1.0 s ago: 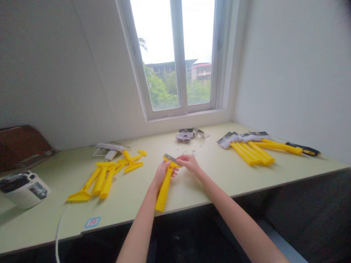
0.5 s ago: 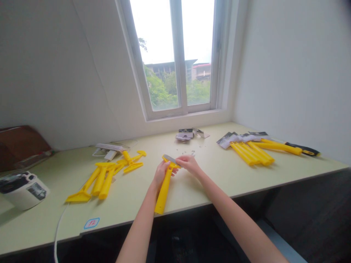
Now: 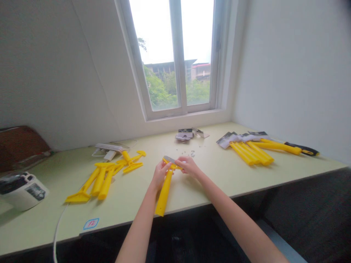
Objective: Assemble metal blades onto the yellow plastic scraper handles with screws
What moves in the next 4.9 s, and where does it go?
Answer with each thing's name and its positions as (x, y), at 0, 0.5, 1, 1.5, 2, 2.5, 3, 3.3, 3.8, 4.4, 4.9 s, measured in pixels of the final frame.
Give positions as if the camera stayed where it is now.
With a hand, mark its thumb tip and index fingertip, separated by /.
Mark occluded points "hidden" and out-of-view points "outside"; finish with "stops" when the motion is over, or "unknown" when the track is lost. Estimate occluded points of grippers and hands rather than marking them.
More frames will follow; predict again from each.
left hand: (172, 163)/(172, 160) (168, 161)/(170, 162) (164, 160)/(165, 162) (168, 160)/(170, 162) (168, 157)/(169, 160) (169, 158)/(170, 160) (166, 159)/(168, 162) (166, 159)/(169, 162) (171, 161)/(171, 162) stops

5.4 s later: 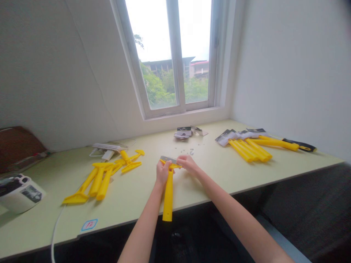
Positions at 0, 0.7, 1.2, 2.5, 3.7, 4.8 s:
metal scraper blade: (169, 160) (170, 159) (170, 160) (178, 165) (168, 161) hidden
left hand: (171, 160)/(171, 162) (171, 160)/(171, 161) (172, 161)/(171, 162) (179, 167)/(179, 166) (166, 161)/(165, 163) unknown
right hand: (177, 161)/(177, 165) (178, 162)/(178, 165) (178, 162)/(178, 165) (177, 164)/(180, 167) (183, 153)/(179, 154) (139, 171)/(138, 164)

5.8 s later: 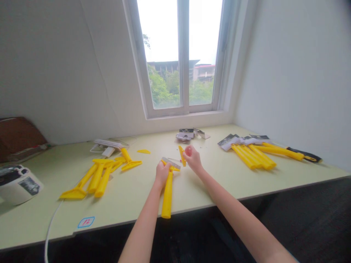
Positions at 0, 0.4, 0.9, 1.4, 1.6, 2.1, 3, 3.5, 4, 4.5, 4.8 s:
yellow plastic clamp plate: (182, 156) (171, 161) (179, 155) (173, 160) (173, 163) (173, 161) (171, 161) (170, 161) (170, 163) stops
left hand: (171, 163)/(170, 163) (172, 163)/(171, 163) (171, 164)/(171, 163) (173, 162)/(171, 163) (172, 162)/(170, 163) (172, 161)/(170, 163) (170, 160)/(170, 162) (170, 161)/(170, 163) (164, 158)/(168, 162) stops
right hand: (184, 153)/(186, 153) (174, 164)/(172, 164) (177, 158)/(181, 160) (176, 162)/(175, 163) (176, 163)/(175, 166) (175, 160)/(172, 161) (176, 164)/(173, 163) stops

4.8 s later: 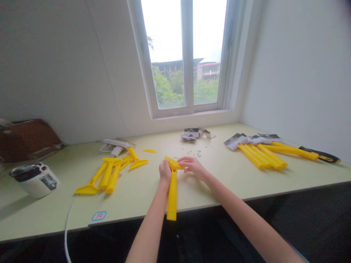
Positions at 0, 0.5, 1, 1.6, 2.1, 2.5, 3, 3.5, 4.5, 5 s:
yellow plastic scraper handle: (173, 194) (173, 193) (173, 192) (174, 191) (176, 187) (175, 187) (173, 189) stops
metal scraper blade: hidden hidden hidden (173, 159) (176, 158) (176, 158) (176, 158) (177, 159) (178, 159) (181, 160)
yellow plastic clamp plate: (173, 163) (173, 163) (172, 163) (173, 162) (175, 160) (175, 161) (175, 161) (176, 162) (177, 162) (181, 164)
left hand: (167, 158)/(171, 164) (167, 158)/(170, 162) (162, 156)/(171, 160) (173, 161)/(173, 161) (176, 159)/(180, 163) (178, 162)/(181, 166) (175, 160)/(179, 167) (177, 161)/(181, 166) (178, 162)/(181, 167) (181, 164)/(182, 170)
right hand: (181, 164)/(178, 163) (180, 164)/(178, 162) (179, 163)/(178, 163) (180, 163)/(179, 161) (181, 160)/(181, 163) (181, 162)/(181, 163) (180, 163)/(182, 164) (180, 164)/(183, 165) (202, 155)/(200, 156) (203, 155)/(201, 156)

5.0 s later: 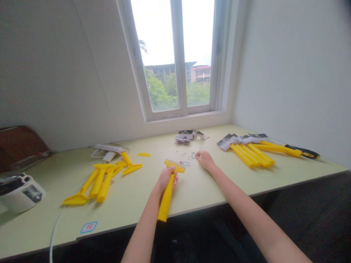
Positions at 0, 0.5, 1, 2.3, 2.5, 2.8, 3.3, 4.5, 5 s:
right hand: (197, 156)/(195, 158) (198, 156)/(196, 157) (194, 156)/(192, 155) (174, 165)/(175, 166) (174, 167)/(175, 166) (175, 164)/(174, 164) (177, 159)/(177, 160) (181, 169)/(180, 168) (180, 170)/(180, 168)

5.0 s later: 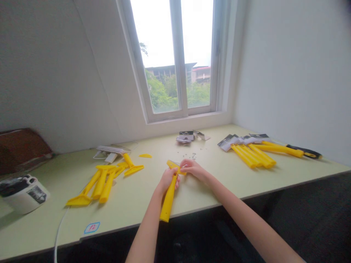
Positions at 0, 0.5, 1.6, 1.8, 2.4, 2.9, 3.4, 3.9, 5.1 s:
yellow plastic scraper handle: (169, 196) (170, 195) (174, 194) (178, 195) (182, 197) (177, 193) (170, 175) (168, 178) (170, 182)
yellow plastic clamp plate: (175, 167) (174, 166) (180, 169) (179, 170) (178, 170) (176, 166) (169, 155) (173, 158) (180, 160)
left hand: (177, 169)/(179, 174) (176, 167)/(178, 173) (181, 176)/(182, 166) (181, 177)/(183, 168) (184, 181)/(185, 170) (179, 177)/(179, 166) (171, 161)/(166, 157) (172, 163)/(170, 158) (179, 167)/(178, 159)
right hand: (181, 171)/(181, 169) (182, 168)/(180, 166) (186, 168)/(187, 168) (185, 167)/(186, 169) (185, 168)/(187, 171) (189, 158)/(187, 162) (199, 154)/(196, 153) (197, 154)/(194, 155) (182, 157)/(181, 157)

